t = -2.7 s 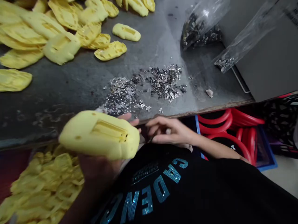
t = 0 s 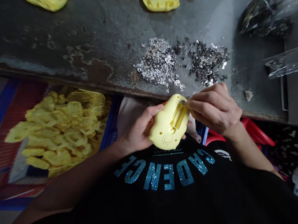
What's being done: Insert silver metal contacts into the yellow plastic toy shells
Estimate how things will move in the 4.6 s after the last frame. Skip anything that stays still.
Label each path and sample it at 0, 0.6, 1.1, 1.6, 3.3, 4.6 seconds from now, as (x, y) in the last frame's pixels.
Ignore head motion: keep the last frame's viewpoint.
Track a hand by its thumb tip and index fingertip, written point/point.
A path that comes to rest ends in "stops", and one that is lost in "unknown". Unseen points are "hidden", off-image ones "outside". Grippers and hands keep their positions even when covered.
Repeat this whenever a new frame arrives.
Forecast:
silver metal contact: hidden hidden hidden hidden (184, 88) (172, 109)
right hand: (187, 113)/(182, 109) (190, 112)/(183, 108) (190, 111)/(183, 105) (189, 108)/(183, 104) (188, 87)/(187, 87) (172, 112)/(176, 112)

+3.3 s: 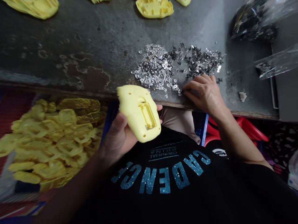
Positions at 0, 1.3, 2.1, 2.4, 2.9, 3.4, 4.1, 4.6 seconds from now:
silver metal contact: (182, 91) (173, 116) (172, 117) (174, 115) (173, 118) (176, 120) hidden hidden
right hand: (186, 90)/(185, 91) (173, 118)/(176, 118) (172, 121)/(175, 119) (176, 119)/(176, 117) (174, 121)/(178, 119) (175, 123)/(181, 121) (185, 106)/(186, 97) (176, 127)/(172, 106)

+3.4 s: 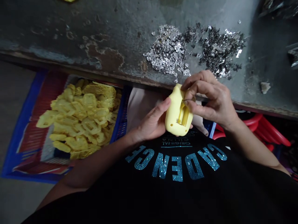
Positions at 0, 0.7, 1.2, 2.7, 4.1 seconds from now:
yellow plastic toy shell: (179, 111) (180, 111) (180, 110) (165, 101) (178, 102)
silver metal contact: hidden hidden hidden (184, 63) (183, 99)
left hand: (173, 96)/(187, 100) (174, 95)/(191, 100) (178, 107)/(182, 97) (142, 62)/(171, 75) (168, 95)/(175, 84)
right hand: (183, 104)/(189, 104) (195, 90)/(197, 80) (184, 111)/(181, 88) (185, 60)/(186, 62) (183, 103)/(179, 81)

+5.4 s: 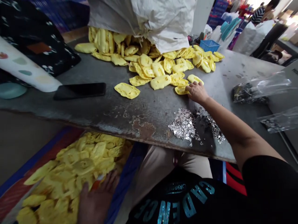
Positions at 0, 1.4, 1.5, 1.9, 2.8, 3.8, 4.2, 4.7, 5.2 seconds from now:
yellow plastic toy shell: (183, 90) (202, 178) (204, 182) (205, 189) (210, 188) (214, 188) (221, 197) (207, 197) (199, 180)
silver metal contact: hidden (209, 152) (207, 158) (204, 162) hidden hidden hidden hidden hidden
right hand: (189, 94)/(186, 92) (212, 155)/(210, 154) (212, 163)/(210, 161) (209, 168)/(204, 166) (209, 171)/(205, 161) (209, 171)/(210, 163) (214, 174)/(215, 162) (196, 180)/(192, 174) (205, 141)/(204, 142)

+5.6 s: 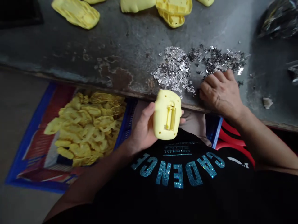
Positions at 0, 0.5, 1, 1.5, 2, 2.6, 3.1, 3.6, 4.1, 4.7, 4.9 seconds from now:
yellow plastic toy shell: (167, 114) (175, 127) (179, 130) (180, 129) (179, 125) (178, 119) (163, 111) (155, 104) (163, 109) (165, 111) (166, 111)
left hand: (158, 100)/(176, 103) (168, 111)/(185, 112) (177, 117)/(188, 113) (177, 116)/(188, 112) (173, 126)/(178, 113) (170, 125)/(173, 119) (147, 104)/(166, 95) (136, 86)/(168, 95) (149, 89)/(176, 98) (150, 93)/(177, 100) (151, 92)/(179, 101)
right hand: (199, 86)/(202, 90) (189, 119)/(192, 121) (186, 125)/(189, 122) (182, 123)/(187, 120) (181, 125)/(180, 105) (182, 118)/(185, 99) (201, 75)/(198, 71) (198, 91)/(198, 93) (204, 92)/(201, 92) (206, 103)/(203, 103) (209, 101)/(207, 100)

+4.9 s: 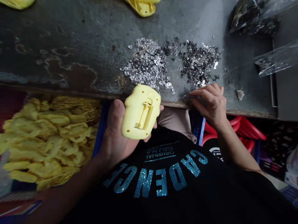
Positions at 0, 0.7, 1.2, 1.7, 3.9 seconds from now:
yellow plastic toy shell: (141, 112) (153, 123) (155, 127) (161, 128) hidden
silver metal contact: (186, 96) (163, 114) (159, 118) hidden hidden
left hand: (116, 91)/(156, 100) (144, 109)/(167, 106) (144, 109)/(167, 106) (158, 135)/(159, 105) unknown
right hand: (189, 97)/(187, 96) (168, 118)/(164, 117) (165, 125)/(160, 124) (164, 131)/(161, 104) (174, 112)/(166, 113)

